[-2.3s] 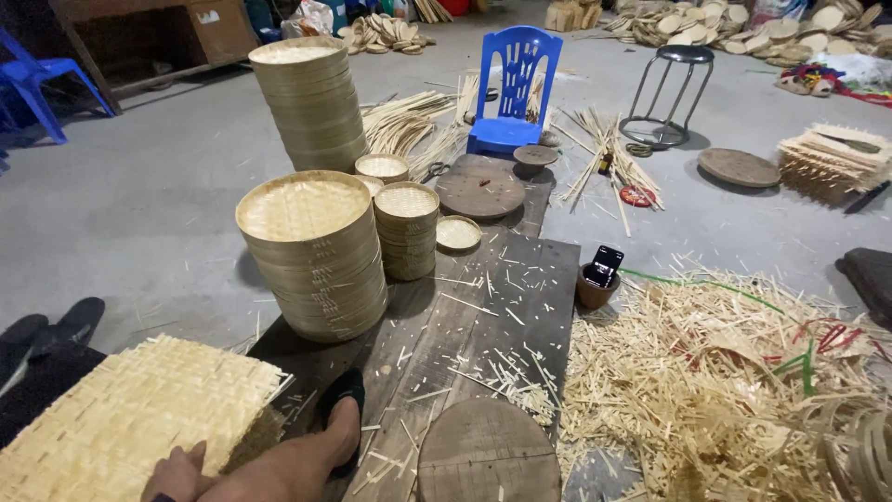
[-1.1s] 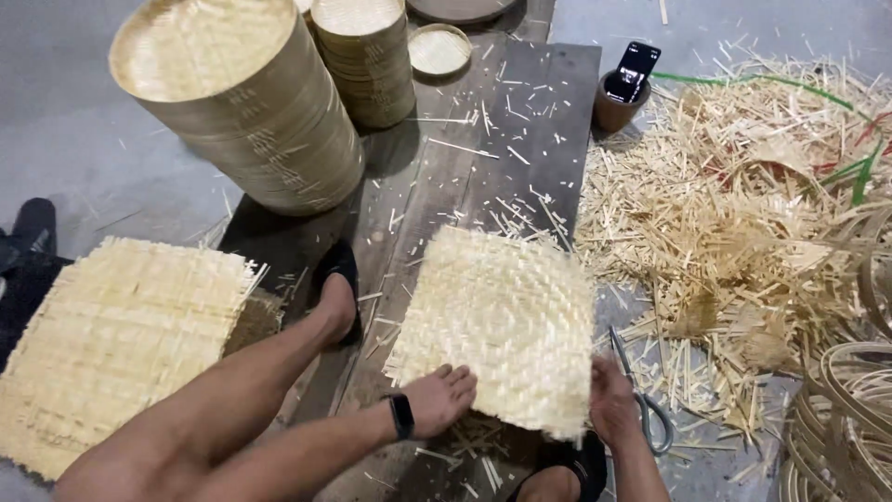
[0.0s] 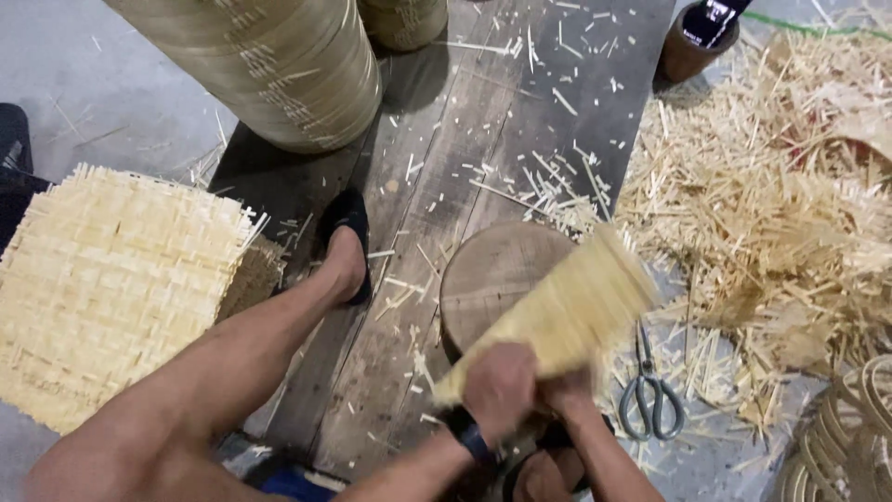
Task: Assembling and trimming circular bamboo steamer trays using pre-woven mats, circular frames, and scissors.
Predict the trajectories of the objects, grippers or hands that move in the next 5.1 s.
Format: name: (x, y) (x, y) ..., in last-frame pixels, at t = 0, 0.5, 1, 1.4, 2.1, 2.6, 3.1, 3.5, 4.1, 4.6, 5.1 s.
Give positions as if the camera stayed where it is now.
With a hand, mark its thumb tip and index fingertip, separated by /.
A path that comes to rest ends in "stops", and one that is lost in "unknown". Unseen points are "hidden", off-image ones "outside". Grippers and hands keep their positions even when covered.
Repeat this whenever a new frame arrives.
woven bamboo mat: (555, 315) (528, 291) (536, 320) stops
bamboo hoop: hidden hidden outside outside (725, 380) outside (666, 446) (611, 380) (608, 389) (576, 319) (534, 307)
left hand: (526, 360)/(525, 363) (454, 276)/(438, 275) (457, 285)/(424, 243) (431, 272)/(404, 229) (539, 273)/(575, 269) (629, 302)/(598, 397) (564, 290)/(593, 307) (505, 235)/(527, 275) (498, 247)/(508, 279) (478, 228)/(486, 255) (456, 276)/(458, 255)
right hand: (519, 347)/(531, 306) (560, 337)/(580, 303) outside outside outside (599, 389)/(665, 392) (799, 335)/(788, 276) (801, 343)/(743, 339) (771, 357)/(747, 382) (702, 354)/(707, 337) (616, 334)/(630, 322)

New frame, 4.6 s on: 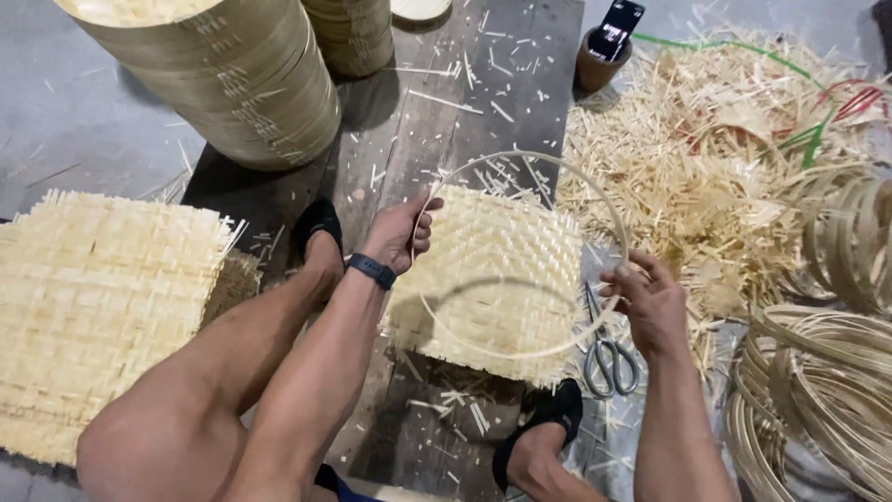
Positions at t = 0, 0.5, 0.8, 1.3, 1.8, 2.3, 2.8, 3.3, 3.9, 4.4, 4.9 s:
woven bamboo mat: (488, 283) (488, 283) (488, 283) (488, 283) (488, 283) (506, 258) (493, 268) (501, 275) (502, 275) (483, 263) (500, 303)
bamboo hoop: (519, 255) (490, 269) (489, 262) (491, 272) (488, 282) (503, 268) (492, 272) (500, 277) (502, 276) (484, 263) (500, 300)
left hand: (428, 188)/(438, 211) (417, 249)/(417, 231) (418, 250)/(409, 241) (417, 253)/(409, 246) (422, 251)/(414, 247) (506, 197)/(503, 203) (504, 193)/(496, 206) (483, 193)/(475, 201) (410, 226)/(403, 234) (409, 222)/(421, 238) (439, 218)/(443, 225)
right hand: (621, 269)/(624, 256) (561, 282)/(572, 272) (559, 278)/(569, 277) (561, 284)/(566, 288) (560, 292)/(568, 290) (450, 336)/(460, 294) (520, 195)/(520, 207) (564, 225)/(553, 239) (686, 286)/(688, 295) (553, 277)/(550, 297) (589, 316)/(582, 311)

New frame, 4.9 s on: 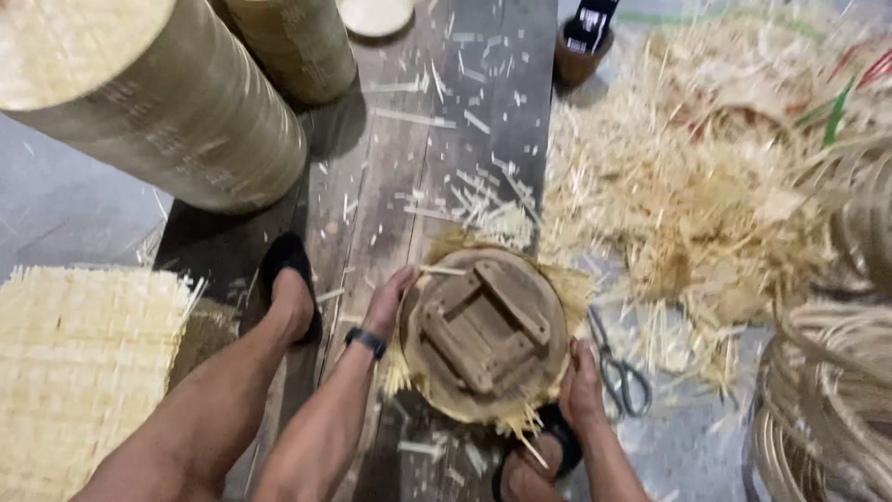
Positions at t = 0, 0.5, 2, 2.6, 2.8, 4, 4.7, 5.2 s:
metal scissors: (616, 367) (608, 382) (578, 347) (564, 337) (579, 337) (563, 314) (579, 330) (570, 330)
left hand: (408, 261)/(418, 262) (534, 338)/(495, 287) (505, 374)/(527, 322) (482, 387)/(523, 342) (475, 395)/(518, 355) (479, 390)/(506, 345) (518, 364)/(501, 297) (505, 385)/(510, 316)
right hand: (586, 343)/(580, 335) (607, 421)/(622, 405) (575, 361)/(597, 374) (573, 342)/(595, 325) (595, 356)/(607, 339) (583, 321)/(594, 314) (605, 351)/(608, 339) (594, 339)/(599, 330)

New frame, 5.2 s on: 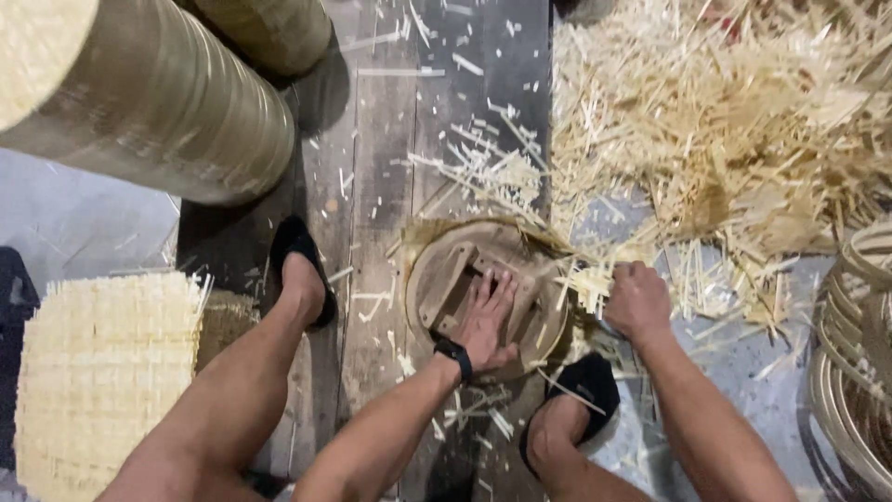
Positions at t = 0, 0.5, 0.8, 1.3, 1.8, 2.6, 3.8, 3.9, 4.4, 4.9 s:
woven bamboo mat: (488, 297) (486, 294) (478, 299) (484, 298) (489, 303) (480, 309) stops
bamboo hoop: (488, 297) (486, 296) (478, 300) (484, 299) (489, 303) (481, 309) stops
round wooden mold: (486, 296) (485, 294) (477, 299) (483, 296) (489, 300) (480, 306) stops
metal scissors: (585, 283) (573, 272) (585, 280) (582, 278) (580, 272) (590, 285) (648, 303) stops
left hand: (514, 345)/(514, 274) (484, 360)/(516, 294) (523, 316)/(479, 272) (519, 337)/(498, 279) (492, 329)/(508, 290) (464, 345)/(493, 327) (528, 244)/(509, 244) (529, 238)/(508, 223) (415, 271)/(413, 272) (408, 320)/(405, 322)
right hand: (611, 290)/(617, 280) (602, 278)/(603, 266) (604, 297)/(620, 294) (611, 296)/(617, 291) (610, 290)/(616, 272) (609, 304)/(615, 290) (559, 310)/(561, 314) (561, 312)/(563, 318) (555, 335)/(553, 334) (551, 333)/(553, 337)

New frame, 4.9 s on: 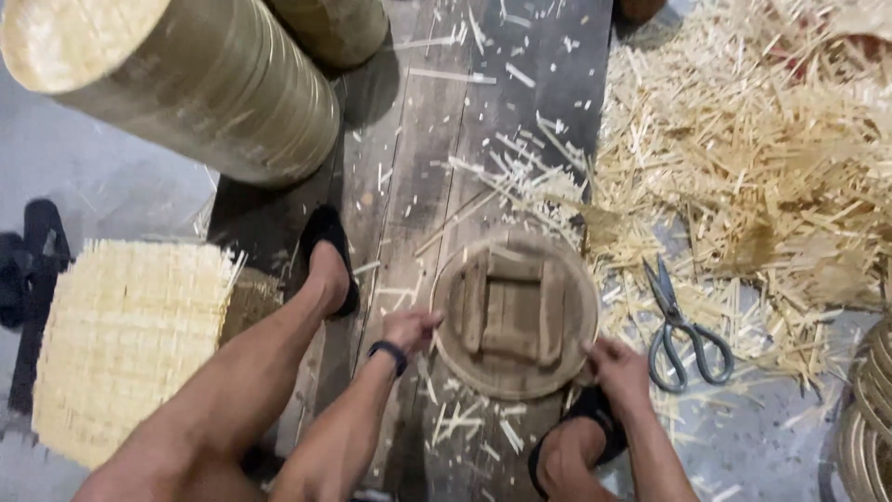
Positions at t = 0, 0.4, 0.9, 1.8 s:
woven bamboo mat: (514, 317) (521, 294) (531, 253) (482, 264)
bamboo hoop: (514, 317) (521, 294) (531, 253) (482, 264)
round wooden mold: (513, 314) (521, 291) (540, 280) (503, 269)
left hand: (439, 314)/(435, 316) (465, 346)/(454, 349) (482, 300)/(459, 290) (403, 192)/(410, 196)
right hand: (584, 344)/(585, 348) (578, 345)/(580, 348) (573, 267)/(552, 253) (596, 343)/(561, 338)

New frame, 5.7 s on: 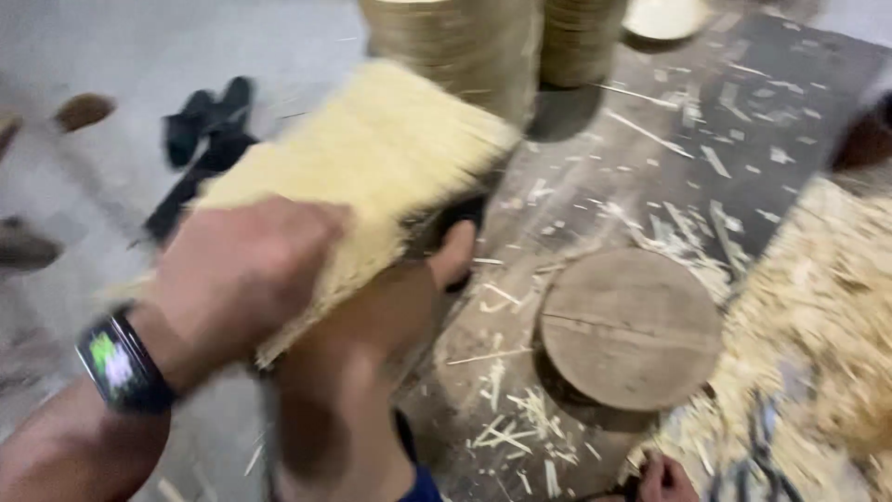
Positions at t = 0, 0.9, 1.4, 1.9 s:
woven bamboo mat: (341, 188) (627, 343) (678, 367) (642, 325)
left hand: (320, 235)/(340, 218) (553, 296)/(534, 283) (620, 393)/(623, 396) (563, 286)/(548, 271)

